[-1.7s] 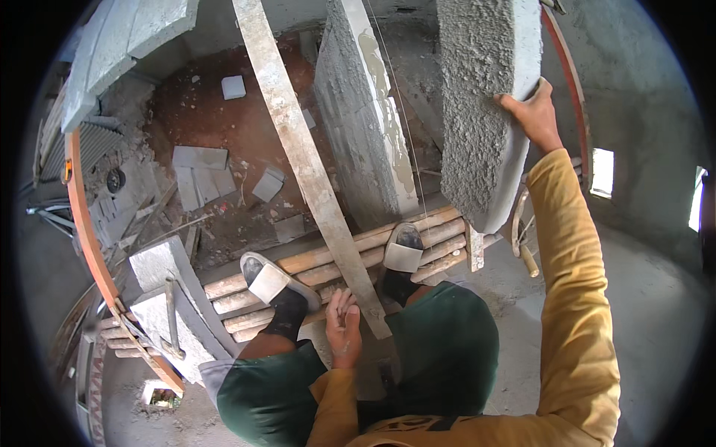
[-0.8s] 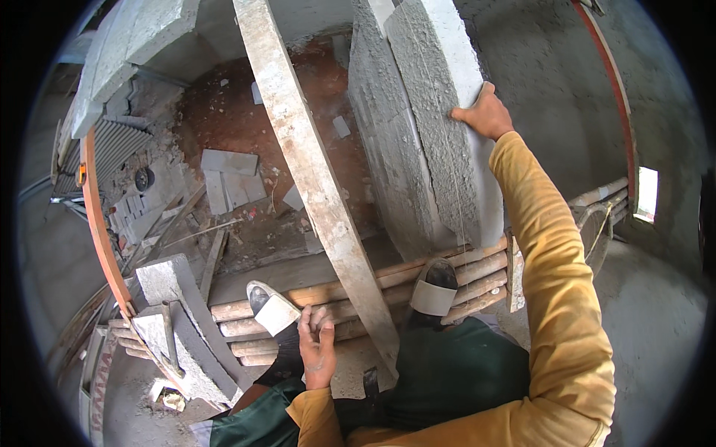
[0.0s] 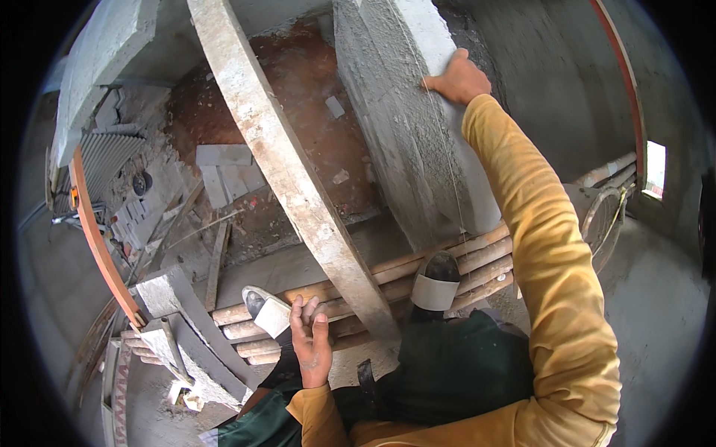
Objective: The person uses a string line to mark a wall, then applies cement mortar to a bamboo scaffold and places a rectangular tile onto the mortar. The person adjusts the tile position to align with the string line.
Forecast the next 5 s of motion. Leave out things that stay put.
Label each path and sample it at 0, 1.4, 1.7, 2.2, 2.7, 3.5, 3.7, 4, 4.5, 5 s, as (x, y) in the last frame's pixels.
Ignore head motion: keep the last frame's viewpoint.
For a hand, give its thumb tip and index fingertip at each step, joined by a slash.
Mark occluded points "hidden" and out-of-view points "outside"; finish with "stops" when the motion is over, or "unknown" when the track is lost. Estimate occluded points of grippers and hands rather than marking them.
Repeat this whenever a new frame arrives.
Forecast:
gray rectangular concrete block: (431, 95) (436, 86) (431, 87) (431, 86) (438, 100) (435, 99) (435, 98) (434, 100) (432, 100) (441, 106)
left hand: (321, 317)/(299, 298) (458, 125)/(415, 105) (454, 125)/(412, 107) (453, 125)/(411, 106) (430, 105)/(399, 101) (442, 103)/(399, 93) (443, 105)/(404, 96) (441, 105)/(411, 99) stops
right hand: (424, 82)/(459, 60) (446, 175)/(482, 131) (445, 175)/(479, 129) (443, 176)/(479, 131) (470, 208)/(491, 178) (449, 234)/(483, 198) stops

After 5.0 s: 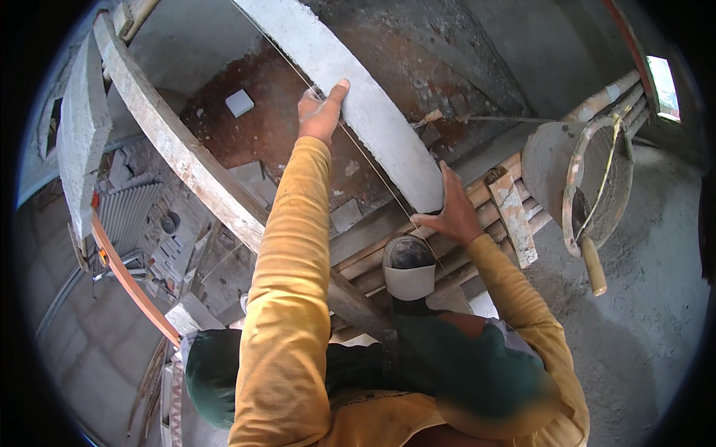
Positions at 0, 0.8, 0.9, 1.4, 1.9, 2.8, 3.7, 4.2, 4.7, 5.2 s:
gray rectangular concrete block: (356, 85) (371, 110) (371, 110) (374, 110) (357, 88) (341, 69) (351, 98) (356, 101) (376, 125) (374, 126)
left hand: (347, 82)/(326, 89) (351, 104)/(326, 104) (357, 115)/(334, 114) (389, 116)/(347, 110) (388, 110)/(332, 106) (382, 78)/(305, 75) (353, 85)/(310, 86) (349, 82)/(317, 79) (345, 81)/(332, 75) (346, 81)/(335, 73)
right hand: (416, 218)/(446, 160) (426, 216)/(454, 157) (423, 215)/(454, 157) (421, 206)/(446, 164) (419, 212)/(447, 164) (414, 209)/(443, 153) (434, 206)/(447, 174) (448, 239)/(461, 217) stops

